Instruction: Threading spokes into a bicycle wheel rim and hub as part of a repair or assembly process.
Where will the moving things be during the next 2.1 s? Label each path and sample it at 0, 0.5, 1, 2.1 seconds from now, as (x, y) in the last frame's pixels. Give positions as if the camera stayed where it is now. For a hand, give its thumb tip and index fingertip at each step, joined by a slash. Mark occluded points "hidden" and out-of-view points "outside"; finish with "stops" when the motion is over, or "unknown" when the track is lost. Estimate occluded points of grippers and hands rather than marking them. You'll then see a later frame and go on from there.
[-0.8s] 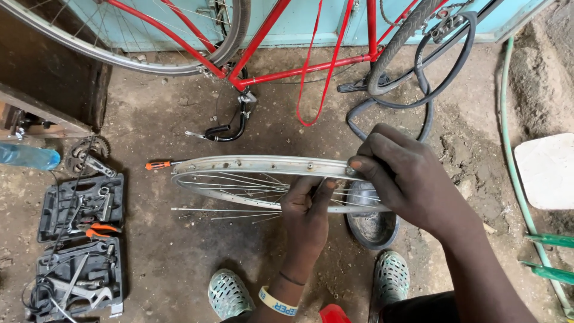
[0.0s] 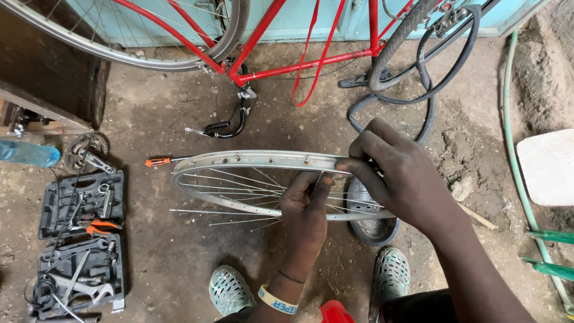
silver bicycle wheel rim with spokes: (283, 186) (282, 185) (285, 188) (255, 171)
left hand: (328, 177)/(332, 179) (328, 176)/(331, 180) (332, 178)/(334, 179) (279, 156)/(284, 159)
right hand: (341, 163)/(356, 161) (349, 160)/(350, 158) (345, 160)/(351, 158) (385, 180)/(388, 172)

